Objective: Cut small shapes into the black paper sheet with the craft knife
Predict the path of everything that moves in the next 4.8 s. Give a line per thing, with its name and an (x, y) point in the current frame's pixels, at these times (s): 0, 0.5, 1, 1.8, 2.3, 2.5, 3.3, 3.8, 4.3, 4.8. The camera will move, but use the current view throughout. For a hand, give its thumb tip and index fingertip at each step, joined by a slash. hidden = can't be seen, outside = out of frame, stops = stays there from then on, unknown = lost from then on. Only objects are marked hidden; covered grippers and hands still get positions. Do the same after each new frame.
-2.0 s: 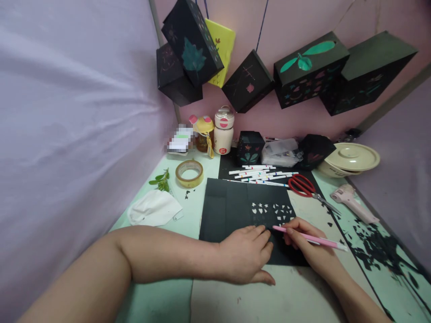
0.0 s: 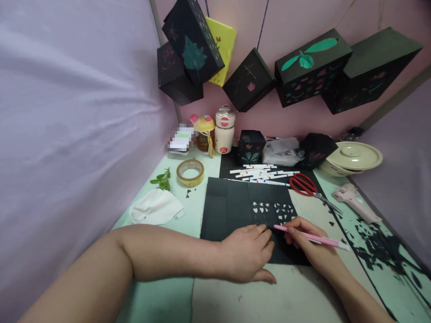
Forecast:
left hand: (279, 287)/(272, 242) (280, 287)/(272, 243) (279, 284)/(272, 244) (175, 134)/(181, 133) (178, 134)/(176, 130) (161, 126)/(166, 116) (206, 147)/(226, 144) (282, 284)/(286, 259) (282, 303)/(280, 258) (283, 313)/(278, 257)

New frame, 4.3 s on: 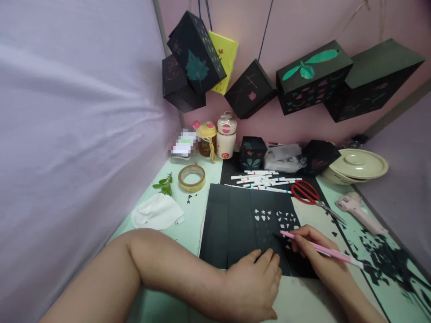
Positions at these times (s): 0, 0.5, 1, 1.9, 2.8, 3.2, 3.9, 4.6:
pink craft knife: (320, 249) (320, 248) (320, 249) (320, 249) (320, 249) (321, 249) (348, 263) (356, 266)
left hand: (282, 316)/(280, 268) outside/(279, 267) outside/(279, 269) outside/(280, 269) outside/(281, 270) outside/(280, 269) outside/(278, 266) outside/(273, 261)
right hand: (293, 234)/(293, 243) (294, 234)/(293, 241) (294, 235)/(293, 242) (294, 235)/(293, 242) (295, 235)/(294, 243) (296, 235)/(296, 243) (315, 241)/(306, 240) (318, 236)/(313, 247)

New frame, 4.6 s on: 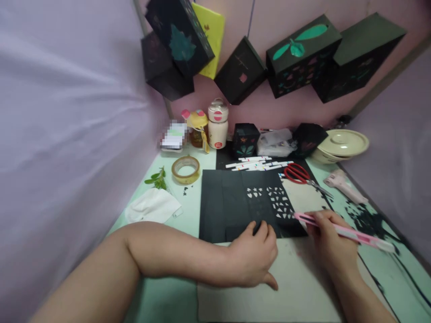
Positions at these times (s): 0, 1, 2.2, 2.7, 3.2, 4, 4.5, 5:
pink craft knife: (342, 231) (342, 223) (302, 208) (299, 210) (297, 212) (298, 221) (297, 221) (296, 225)
left hand: (279, 291)/(269, 239) (278, 284)/(273, 236) (275, 264)/(267, 226) (275, 266)/(269, 226) (274, 265)/(269, 225) (275, 264)/(268, 225) (265, 216)/(266, 206) (265, 216)/(266, 205)
right hand: (309, 210)/(305, 220) (314, 206)/(311, 209) (282, 202)/(280, 203) (280, 204)/(278, 207) (279, 205)/(276, 207) (279, 211)/(274, 211) (277, 209)/(275, 210) (279, 210)/(277, 215)

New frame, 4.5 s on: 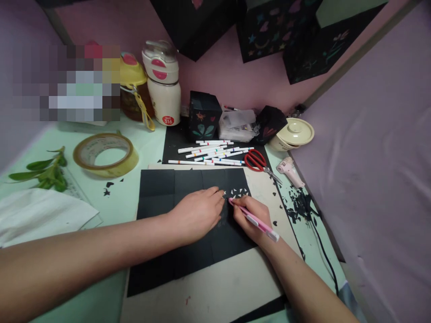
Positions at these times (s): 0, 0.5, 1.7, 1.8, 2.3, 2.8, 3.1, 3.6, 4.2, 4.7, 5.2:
pink craft knife: (253, 219) (252, 223) (251, 221) (252, 223) (266, 201) (260, 201) stops
right hand: (235, 206)/(232, 207) (236, 207)/(234, 213) (235, 206)/(231, 209) (236, 207)/(233, 212) (248, 198)/(246, 196) (245, 203)/(242, 203) stops

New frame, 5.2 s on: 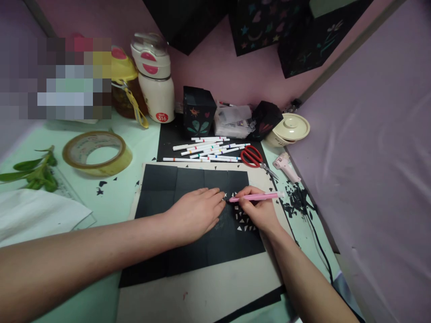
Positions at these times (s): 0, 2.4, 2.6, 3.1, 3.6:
pink craft knife: (255, 196) (234, 204) stops
smartphone: (69, 92) (10, 144) (75, 188) (267, 174) (264, 172)
left hand: (220, 217)/(225, 203) outside (13, 208)/(33, 206) (250, 179)/(253, 183) (267, 254)/(271, 251)
right hand: (241, 199)/(238, 199) (245, 201)/(235, 187) (247, 203)/(237, 193) (281, 179)/(277, 170) (274, 174)/(272, 166)

